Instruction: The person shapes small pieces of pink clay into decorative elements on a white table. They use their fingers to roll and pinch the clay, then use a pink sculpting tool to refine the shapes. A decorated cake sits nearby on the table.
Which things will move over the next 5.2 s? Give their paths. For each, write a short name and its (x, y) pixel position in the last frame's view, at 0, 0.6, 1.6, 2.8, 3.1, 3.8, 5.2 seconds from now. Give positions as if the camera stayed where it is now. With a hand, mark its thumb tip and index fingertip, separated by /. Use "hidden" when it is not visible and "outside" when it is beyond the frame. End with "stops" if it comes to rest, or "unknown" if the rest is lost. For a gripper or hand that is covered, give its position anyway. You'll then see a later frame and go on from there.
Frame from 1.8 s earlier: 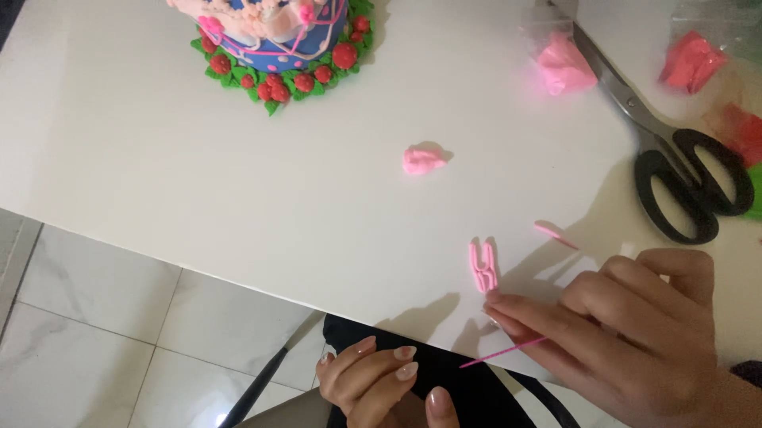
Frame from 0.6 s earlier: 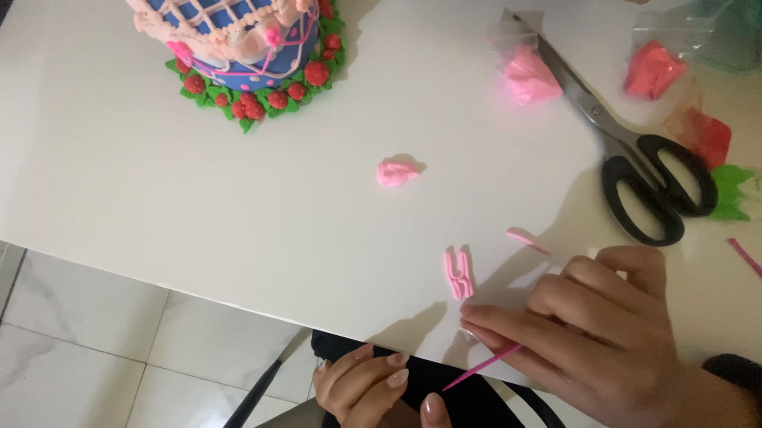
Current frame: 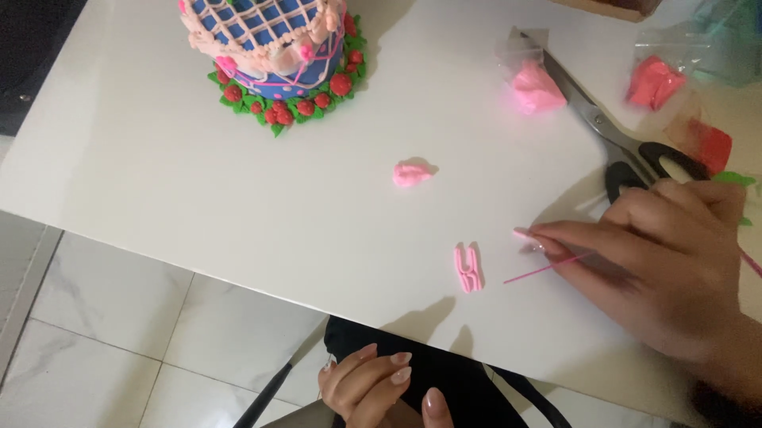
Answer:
pink plastic sculpting knife: (555, 265) (596, 217) (552, 324) (520, 323) (520, 322) (524, 319) (540, 243)
left hand: (425, 388)/(405, 378) (423, 361)/(406, 353) (466, 295)/(445, 275) (464, 283)/(465, 269) (462, 280)/(465, 269) (456, 283)/(469, 272) (414, 301)/(421, 265)
right hand: (532, 233)/(538, 223) (563, 235)/(565, 199) (526, 315)/(524, 280) (537, 315)/(531, 313) (540, 312)/(533, 315) (541, 306)/(538, 311) (480, 266)/(479, 257)

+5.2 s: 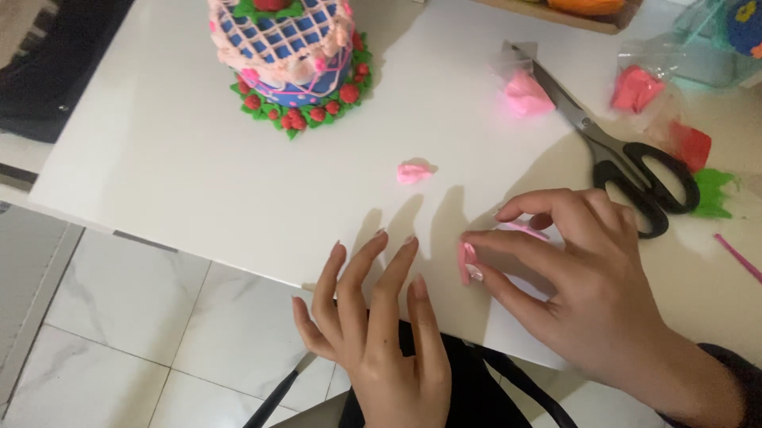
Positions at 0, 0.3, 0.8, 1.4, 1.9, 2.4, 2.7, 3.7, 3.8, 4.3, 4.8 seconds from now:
folded pink clay strip bow: (467, 262) (470, 265) (496, 272) (498, 268) (502, 271) (506, 257) (520, 264) (527, 294) (527, 295) (530, 296) (533, 281)
pink plastic sculpting knife: (526, 231) (534, 267) stops
left hand: (411, 283)/(417, 250) (421, 291)/(416, 252) (499, 281)/(469, 236) (499, 277)/(475, 238) (511, 282)/(492, 242) (518, 270)/(505, 247) (516, 273)/(515, 262) (529, 299)/(529, 291) (528, 300)/(529, 291) (532, 302)/(533, 291) (521, 287)/(525, 272)
right hand: (471, 252)/(469, 242) (469, 270)/(473, 261) (509, 275)/(499, 248) (515, 266)/(502, 248) (514, 266)/(499, 236) (531, 252)/(521, 233) (549, 275)/(530, 222) (540, 296)/(521, 272) (541, 294)/(524, 274) (542, 301)/(529, 272) (530, 289)/(532, 251)

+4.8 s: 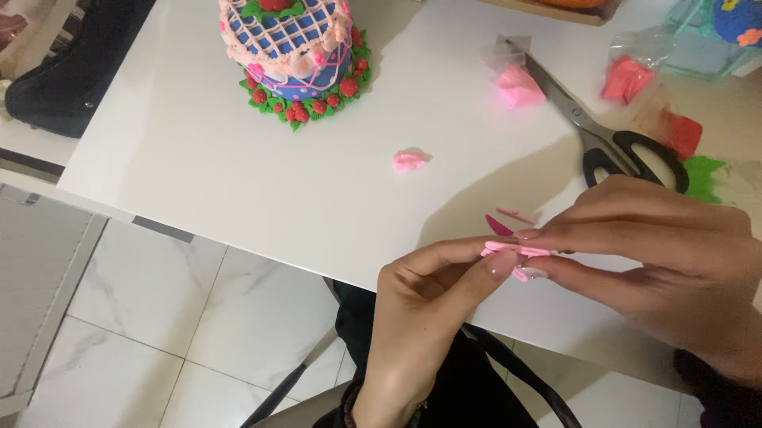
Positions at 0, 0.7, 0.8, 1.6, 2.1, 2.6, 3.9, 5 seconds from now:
folded pink clay strip bow: (516, 253) (511, 257) (511, 258) (508, 256) (503, 256) (488, 258) (467, 261) (455, 261)
left hand: (505, 260)/(509, 246) (518, 268)/(505, 244) (517, 268)/(508, 252) (505, 248)/(508, 245) (497, 246)/(500, 239) (485, 244)/(479, 225) (468, 298)/(443, 262) (465, 297)/(438, 271)
right hand: (515, 264)/(514, 225) (530, 261)/(508, 230) (523, 266)/(503, 236) (521, 236)/(504, 227) (524, 250)/(505, 233) (510, 274)/(492, 241) (486, 275)/(486, 259) (477, 259)/(451, 258)

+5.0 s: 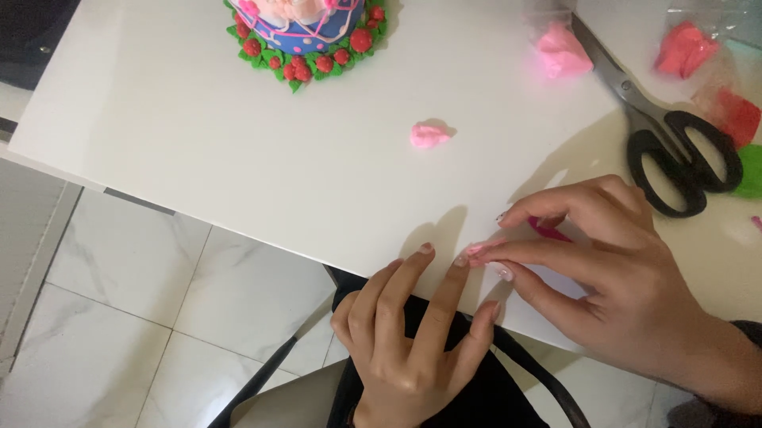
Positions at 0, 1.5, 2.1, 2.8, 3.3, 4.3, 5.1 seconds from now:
left hand: (492, 297)/(460, 264) (470, 242)/(469, 235) (472, 236)/(474, 245) (377, 267)/(373, 253) (575, 355)/(502, 261) (499, 350)/(393, 265) (456, 386)/(394, 326)
right hand: (505, 252)/(476, 250) (530, 237)/(519, 224) (515, 238)/(503, 232) (615, 190)/(602, 174) (595, 199)/(589, 180) (613, 244)/(608, 223) (603, 255)/(589, 251)

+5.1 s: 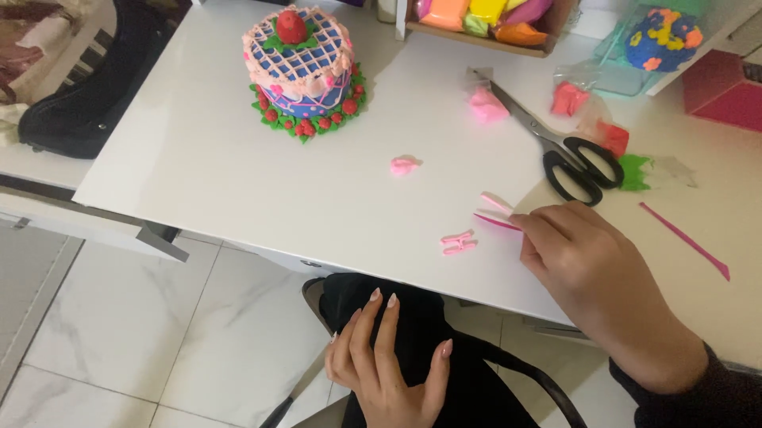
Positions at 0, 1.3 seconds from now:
pink plastic sculpting knife: (510, 226) (529, 225)
left hand: (446, 340)/(395, 303) (450, 344)/(430, 317)
right hand: (539, 234)/(528, 232) (469, 245)/(462, 246)

